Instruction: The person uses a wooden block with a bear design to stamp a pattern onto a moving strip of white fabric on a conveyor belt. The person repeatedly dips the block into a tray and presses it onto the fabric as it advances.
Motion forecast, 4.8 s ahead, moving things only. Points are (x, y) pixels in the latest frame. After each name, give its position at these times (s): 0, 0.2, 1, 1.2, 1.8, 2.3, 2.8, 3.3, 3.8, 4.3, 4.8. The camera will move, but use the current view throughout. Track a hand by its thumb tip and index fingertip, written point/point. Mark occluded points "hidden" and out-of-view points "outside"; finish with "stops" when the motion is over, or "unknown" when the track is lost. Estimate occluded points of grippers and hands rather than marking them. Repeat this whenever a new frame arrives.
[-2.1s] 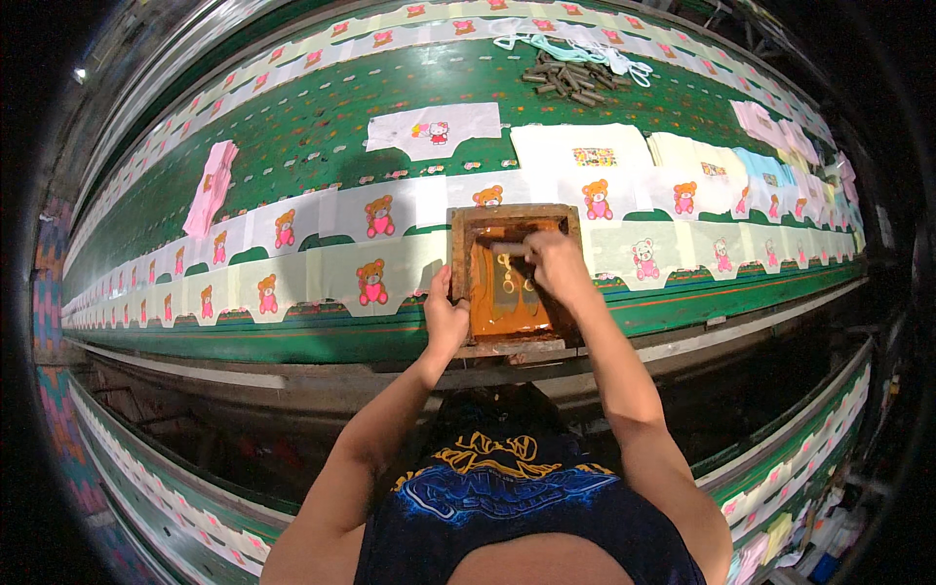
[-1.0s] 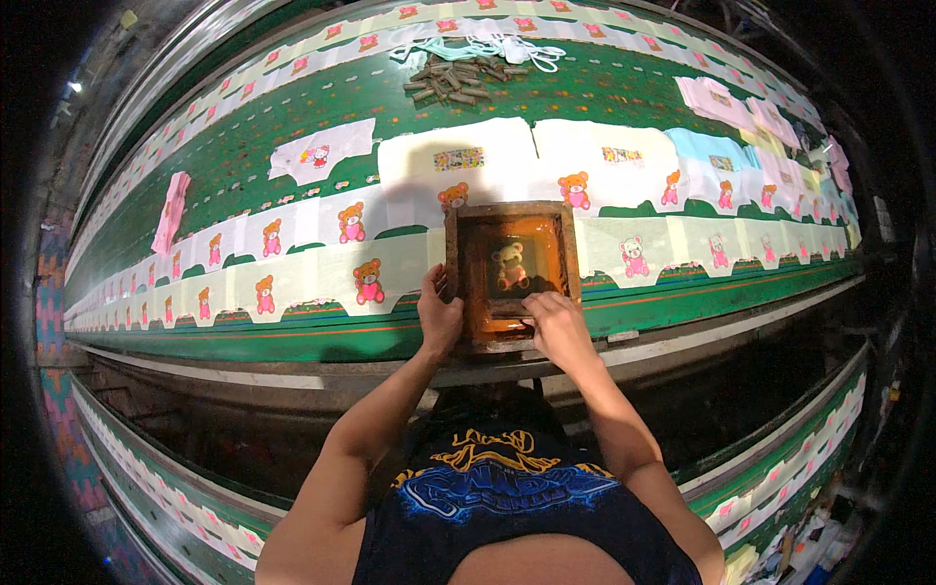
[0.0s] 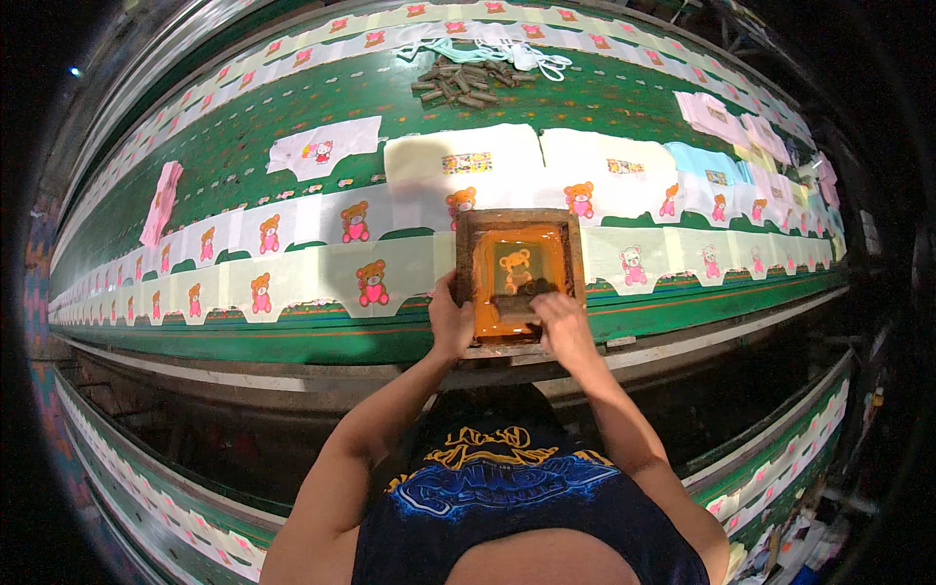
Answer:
wooden screen-printing frame with bear design: (519, 281) (520, 280) (629, 274) (622, 274) (625, 279) (644, 271) (707, 266) (705, 264) (591, 324) (547, 349) (529, 343)
small wooden squeegee: (518, 304) (521, 306) (636, 299) (637, 301) (628, 244) (649, 297) (708, 289) (710, 304) (618, 362) (582, 383) (559, 388)
pale yellow fabric piece with bear print: (632, 262) (632, 262) (632, 262) (632, 262) (632, 262) (632, 262) (632, 262) (632, 262) (632, 262) (618, 248) (624, 263)
left hand: (465, 302)/(452, 273) (467, 302)/(455, 269) (575, 293)/(562, 256) (577, 294)/(559, 254) (577, 296)/(559, 259) (600, 293)/(587, 259) (674, 285)/(668, 256) (668, 290)/(647, 258) (574, 393)/(523, 399) (530, 417)/(476, 423) (501, 409)/(449, 401)
right hand: (544, 314)/(537, 299) (554, 326)/(543, 307) (652, 307)/(647, 292) (653, 308)/(646, 296) (643, 257)/(638, 240) (670, 305)/(662, 289) (718, 300)/(717, 286) (714, 322)/(715, 303) (678, 286)/(674, 279) (615, 264)/(619, 259) (568, 254)/(567, 255)

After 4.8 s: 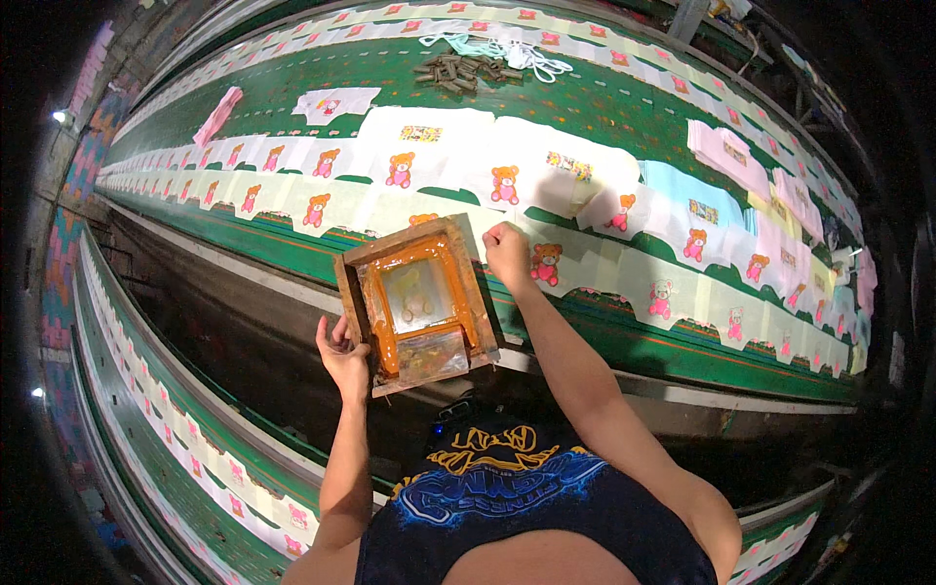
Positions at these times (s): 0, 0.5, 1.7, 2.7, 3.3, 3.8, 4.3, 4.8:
wooden screen-printing frame with bear design: (417, 301) (413, 295) (644, 286) (650, 302) stops
small wooden squeegee: (431, 357) (424, 352) (638, 334) (641, 345) (654, 327) (649, 333) (651, 327) (650, 325)
left hand: (364, 346)/(326, 316) (360, 336)/(325, 303) (594, 294)/(590, 261) (597, 305)/(601, 276) stops
right hand: (486, 235)/(489, 237) (493, 299)/(487, 301) (681, 332)/(684, 319) (685, 348)/(689, 337) (661, 342)/(665, 329) (663, 348)/(661, 331) (666, 346)/(663, 327) (659, 341)/(663, 327)

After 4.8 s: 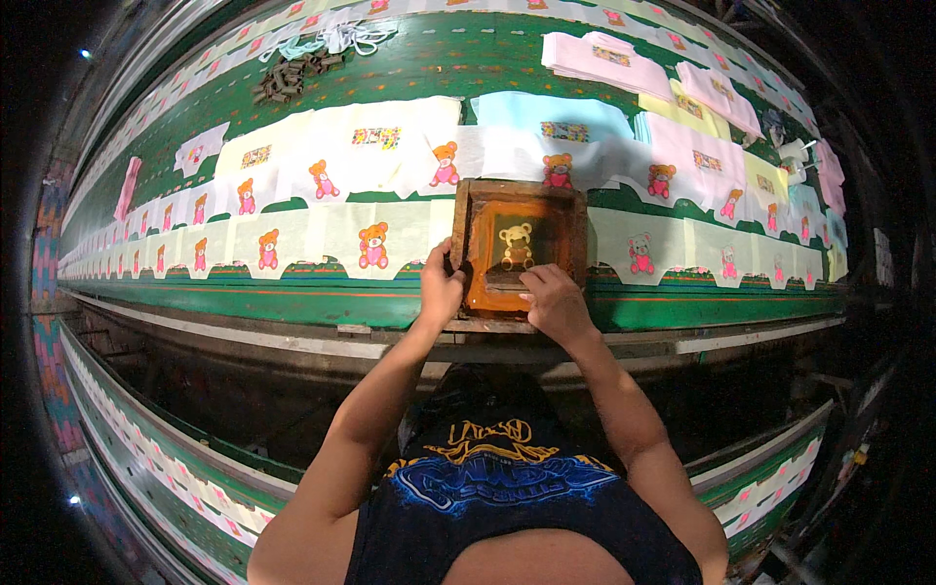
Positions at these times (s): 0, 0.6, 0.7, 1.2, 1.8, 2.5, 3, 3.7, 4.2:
wooden screen-printing frame with bear design: (518, 253) (519, 255) (519, 255) (519, 257) (594, 250) (633, 260) stops
small wooden squeegee: (510, 281) (516, 210) (516, 228) (520, 312) (599, 309) (634, 311) (640, 296) (639, 294) (628, 307)
left hand: (457, 274)/(452, 241) (458, 275)/(453, 242) (456, 277)/(451, 242) (456, 276)/(451, 242) (536, 272)/(531, 237) (577, 280)/(571, 244) stops
right hand: (527, 297)/(526, 280) (529, 226)/(531, 216) (529, 241)/(530, 231) (552, 318)/(564, 293) (649, 288)/(653, 285) (674, 302)/(681, 288) (650, 312)/(648, 294) (649, 306)/(647, 289) (675, 292)/(678, 289)

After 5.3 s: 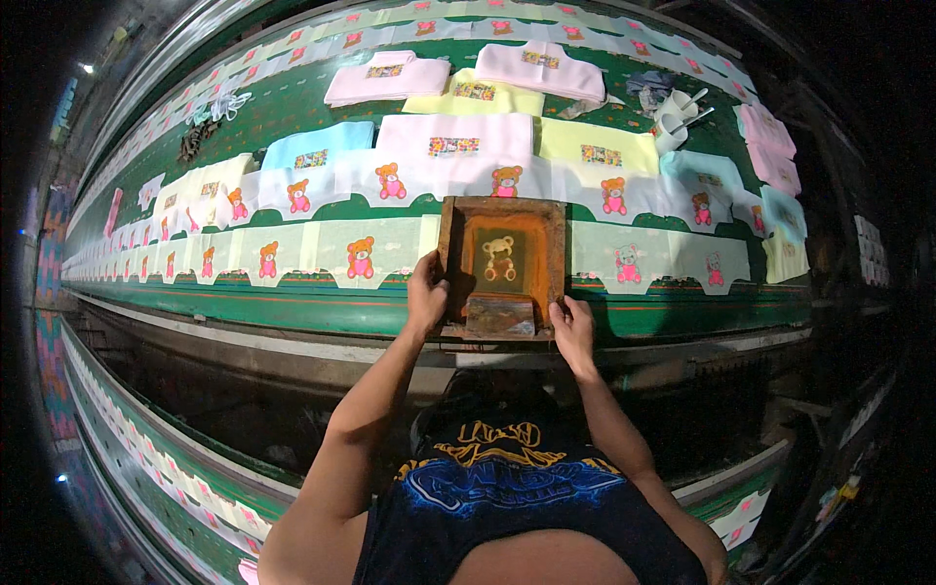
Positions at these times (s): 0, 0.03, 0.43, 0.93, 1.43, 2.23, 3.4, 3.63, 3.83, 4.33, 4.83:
wooden screen-printing frame with bear design: (502, 268) (503, 268) (503, 265) (504, 263) (505, 265) (578, 261) (618, 269) (618, 269) (618, 270) (619, 273) (649, 268)
small wooden squeegee: (500, 316) (501, 316) (498, 312) (497, 258) (499, 309) (576, 316) (625, 313) (617, 306) (622, 254) (626, 319) (649, 319)
left hand: (443, 283)/(439, 251) (443, 282)/(439, 251) (443, 278)/(439, 248) (445, 278)/(440, 250) (447, 278)/(441, 250) (516, 280)/(514, 245) (568, 284)/(562, 253) (568, 283)/(562, 254) (568, 285)/(562, 255) (568, 287)/(564, 256) (604, 282)/(604, 248)
right hand: (553, 305)/(565, 297) (554, 305)/(566, 297) (505, 335)/(507, 309) (515, 264)/(514, 258) (508, 325)/(507, 306) (627, 305)/(635, 296) (633, 326)/(635, 304) (636, 309)/(634, 298) (641, 261)/(639, 248) (639, 329)/(643, 311) (683, 306)/(687, 294)

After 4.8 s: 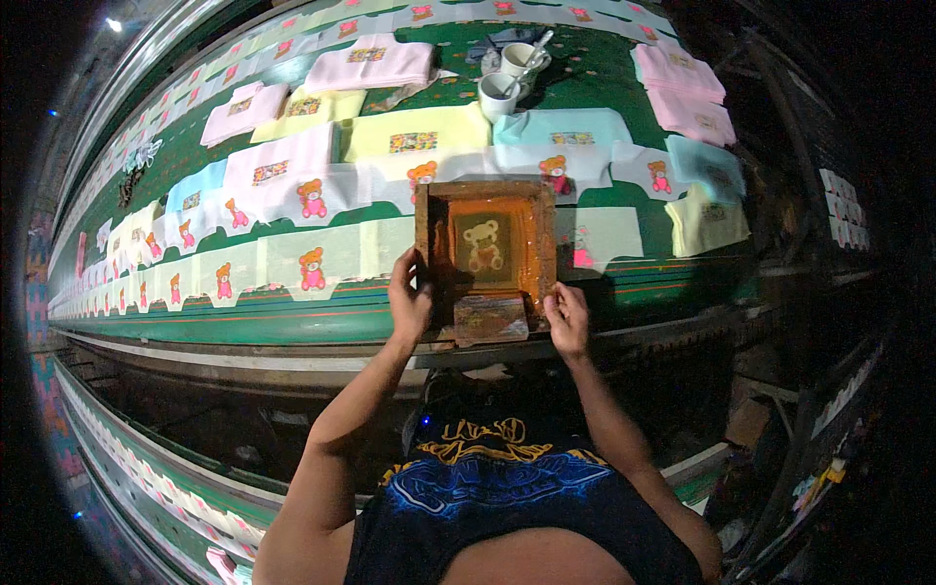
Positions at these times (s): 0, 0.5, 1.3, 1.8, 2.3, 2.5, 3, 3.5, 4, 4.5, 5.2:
wooden screen-printing frame with bear design: (486, 260) (569, 257) (569, 254) (570, 254) (572, 253) (576, 244) (350, 339) (265, 498) (262, 517) (259, 550) (300, 577)
small wooden squeegee: (490, 319) (574, 310) (572, 296) (570, 265) (577, 302) (587, 300) (417, 380) (302, 500) (273, 500) (241, 518) (272, 543)
left hand: (424, 284)/(415, 248) (516, 281)/(508, 247) (514, 279)/(504, 248) (515, 280)/(505, 248) (520, 275)/(511, 243) (524, 270)/(510, 236) (345, 410)/(305, 397) (307, 540)/(288, 543) (303, 547)/(296, 560) (290, 559)/(295, 581) (331, 576)/outside
right hand: (546, 299)/(554, 283) (617, 291)/(622, 278) (587, 300)/(583, 286) (588, 273)/(581, 260) (617, 280)/(622, 278) (629, 274)/(632, 268) (446, 310)/(447, 284) (263, 448)/(262, 433) (235, 463)/(237, 454) (216, 507)/(221, 503) (249, 545)/(255, 538)

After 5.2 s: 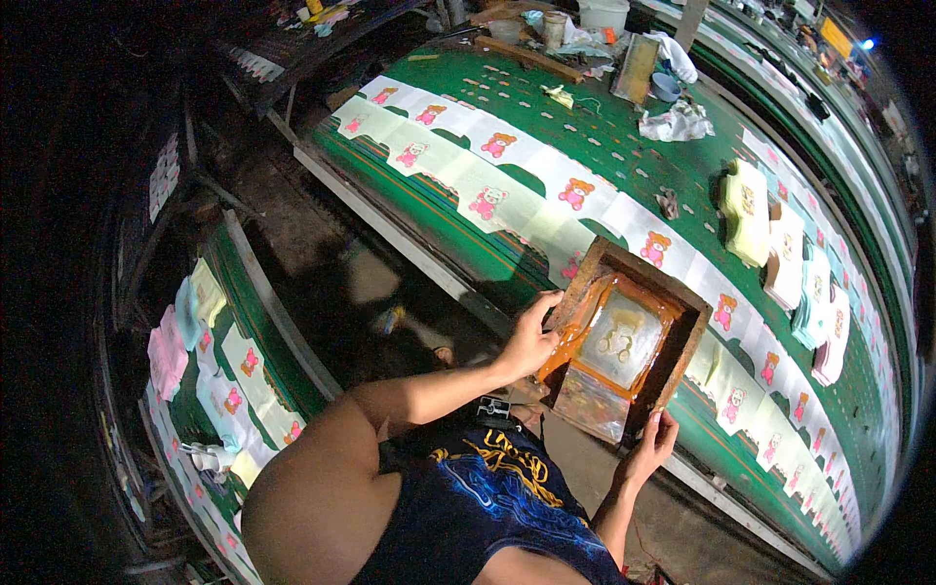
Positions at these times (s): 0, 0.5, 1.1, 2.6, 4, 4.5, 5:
wooden screen-printing frame with bear design: (617, 344) (508, 245) (403, 160) (360, 137) (366, 144) (367, 146) (371, 139)
small wooden squeegee: (591, 405) (480, 307) (388, 200) (334, 159) (369, 118) (334, 156) (344, 163)
left hand: (550, 333)/(561, 296) (447, 247)/(452, 212) (362, 179)/(364, 153) (337, 137)/(347, 120) (341, 139)/(352, 125) (341, 140)/(351, 125) (345, 135)/(355, 117)
right hand: (657, 415)/(657, 411) (552, 314)/(554, 321) (440, 182)/(450, 192) (351, 161)/(369, 166) (367, 130)/(379, 116) (328, 170)/(338, 153) (366, 167)/(385, 174)

